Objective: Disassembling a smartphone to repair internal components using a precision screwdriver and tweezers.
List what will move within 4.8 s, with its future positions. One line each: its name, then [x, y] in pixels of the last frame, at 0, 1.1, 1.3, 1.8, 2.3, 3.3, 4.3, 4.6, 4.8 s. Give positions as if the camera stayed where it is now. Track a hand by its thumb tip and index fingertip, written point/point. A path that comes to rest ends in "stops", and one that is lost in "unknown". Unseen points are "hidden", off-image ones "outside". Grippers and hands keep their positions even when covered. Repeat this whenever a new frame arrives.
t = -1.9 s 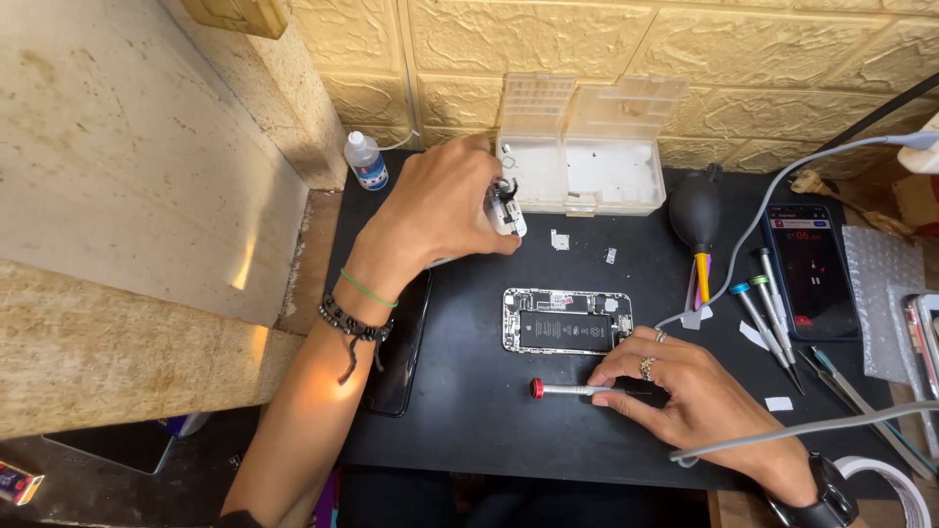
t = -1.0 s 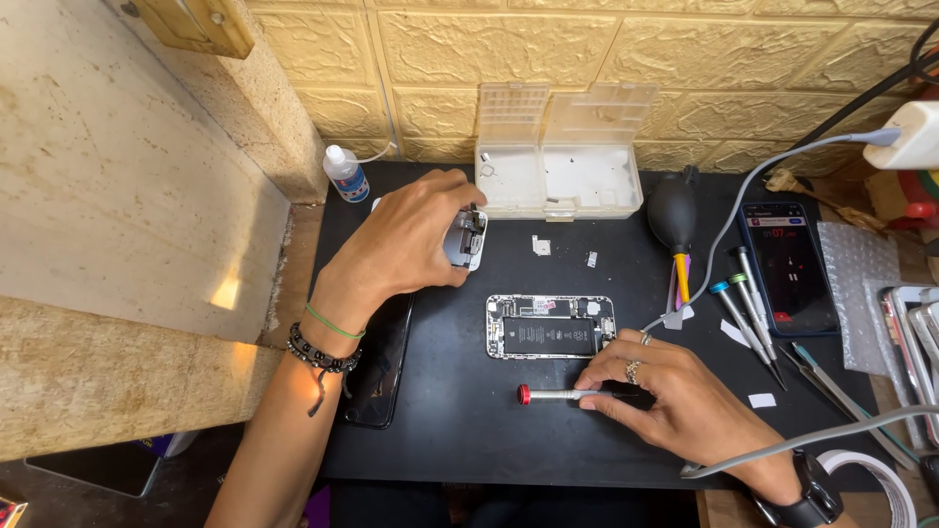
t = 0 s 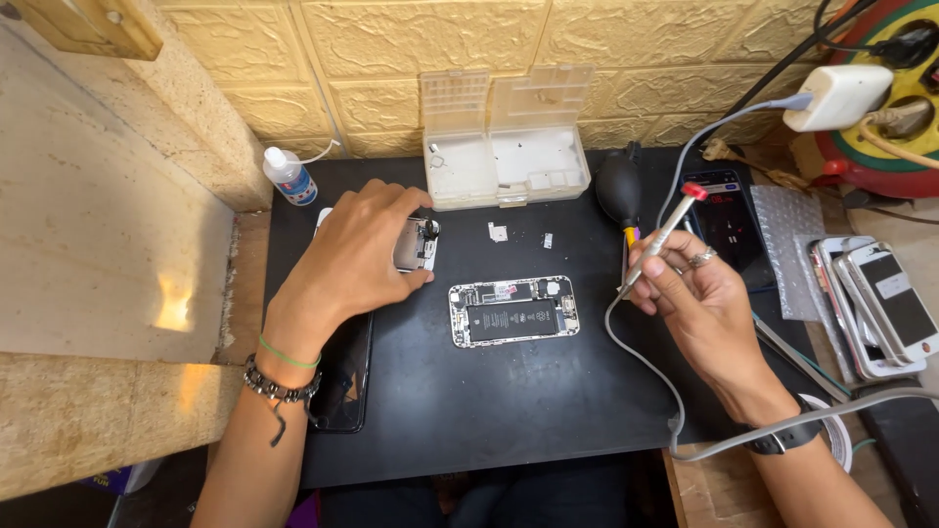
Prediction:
red-capped precision screwdriver: [659, 241] [636, 239] [634, 251] [624, 262] [624, 262] [615, 274] stops
left hand: [426, 282]/[427, 213] [499, 343]/[486, 277] [501, 339]/[482, 279] [486, 351]/[466, 291] [465, 374]/[467, 294] [478, 337]/[471, 286] [504, 322]/[522, 280] [505, 322]/[518, 284] [507, 342]/[510, 274]
right hand: [649, 262]/[643, 257] [614, 241]/[630, 238] [607, 253]/[625, 246] [599, 267]/[618, 259] [595, 270]/[613, 262] [585, 286]/[612, 269] [585, 282]/[606, 273] stops

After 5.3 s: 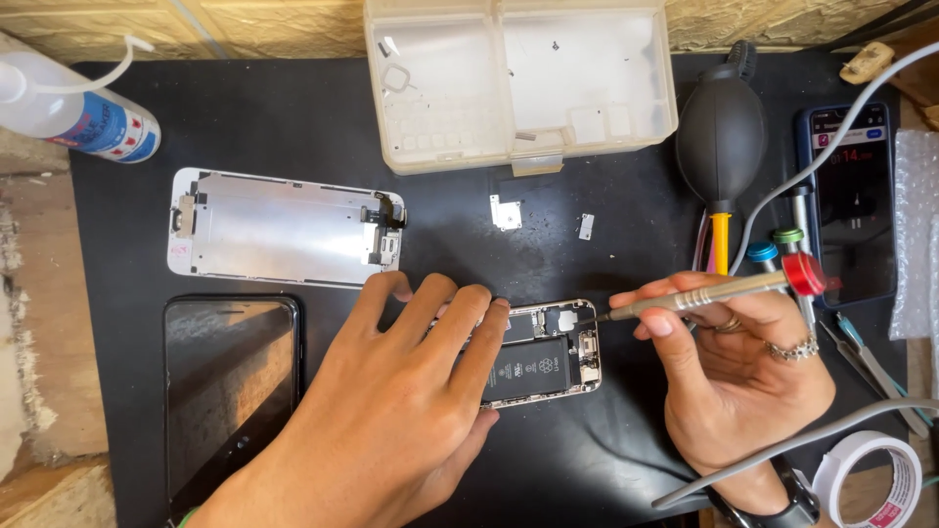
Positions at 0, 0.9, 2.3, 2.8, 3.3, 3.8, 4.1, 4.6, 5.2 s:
red-capped precision screwdriver: [698, 296] [618, 290] [564, 307] [564, 307] [564, 307] [564, 307] [564, 307] [564, 307] [570, 298]
left hand: [492, 408]/[496, 309] [482, 414]/[480, 312] [478, 409]/[475, 323] [465, 390]/[466, 335] [460, 398]/[472, 326] [459, 395]/[467, 331] [459, 397]/[467, 330] [460, 397]/[469, 328] [479, 416]/[489, 314]
right hand: [655, 310]/[700, 300] [619, 290]/[624, 272] [536, 328]/[550, 345] [527, 321]/[543, 353] [524, 323]/[537, 352] [529, 324]/[539, 353] [527, 330]/[537, 342] [552, 312]/[560, 283] [573, 295]/[568, 282]

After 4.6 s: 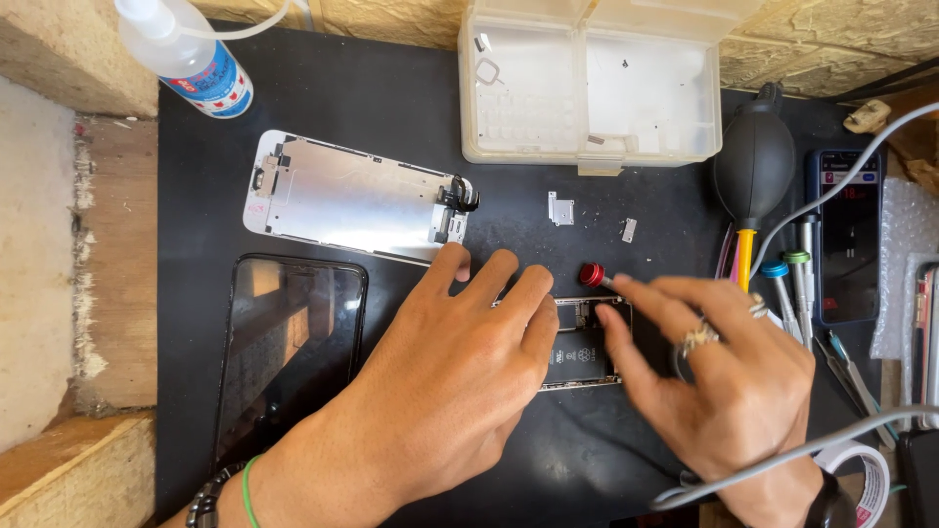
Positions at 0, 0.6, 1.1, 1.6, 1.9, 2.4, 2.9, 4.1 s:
red-capped precision screwdriver: [613, 283] [633, 286] [815, 290] [685, 396] [674, 360] [631, 280] [659, 309] [633, 288]
opened phone body with battery: [569, 346] [561, 345] [572, 352] [539, 354] [530, 354] [546, 354] [569, 361] [567, 361]
left hand: [509, 376]/[527, 309] [522, 396]/[544, 299] [554, 391]/[541, 312] [517, 411]/[536, 307] [513, 401]/[525, 308] [511, 404]/[529, 307] [545, 407]/[569, 292] [544, 406]/[560, 296]
right hand: [607, 300]/[620, 273] [630, 285]/[629, 272] [809, 293]/[853, 272] [681, 393]/[706, 391] [682, 368]/[682, 361] [647, 296]/[619, 269] [680, 331]/[679, 304] [738, 326]/[752, 310]

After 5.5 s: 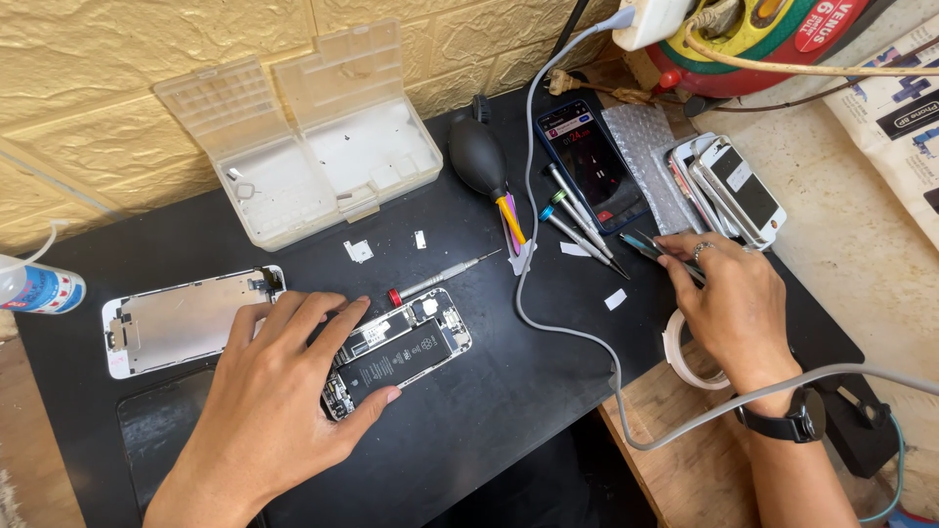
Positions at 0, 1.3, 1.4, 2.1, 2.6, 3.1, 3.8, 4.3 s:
metal tweezers: [675, 260] [534, 283] [531, 277] [544, 246] [498, 272] [510, 285] [506, 270] [504, 291]
left hand: [394, 388]/[363, 302] [396, 393]/[353, 310] [395, 393]/[354, 309] [395, 391]/[349, 315] [394, 392]/[346, 315] stops
right hand: [666, 261]/[667, 249] [538, 292]/[531, 268] [542, 291]/[532, 262] [545, 258]/[555, 238] [485, 284]/[502, 266] [487, 302]/[506, 283] [493, 281]/[535, 260] [483, 303]/[515, 288]

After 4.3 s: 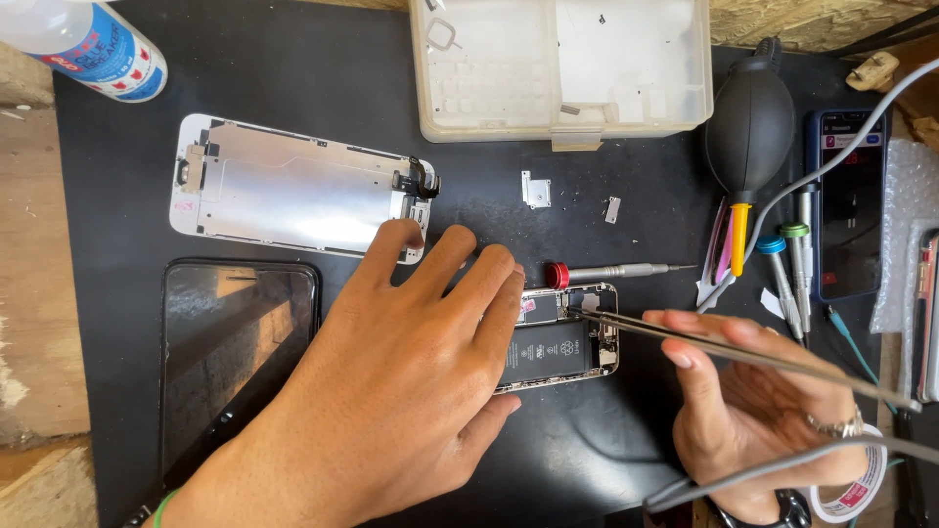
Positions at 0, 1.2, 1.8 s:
metal tweezers: [745, 356] [737, 378] [742, 380]
left hand: [519, 399]/[498, 279] [493, 389]/[480, 301] [493, 381]/[482, 298]
right hand: [672, 339]/[754, 354] [661, 357]/[710, 346] [669, 355]/[717, 349]

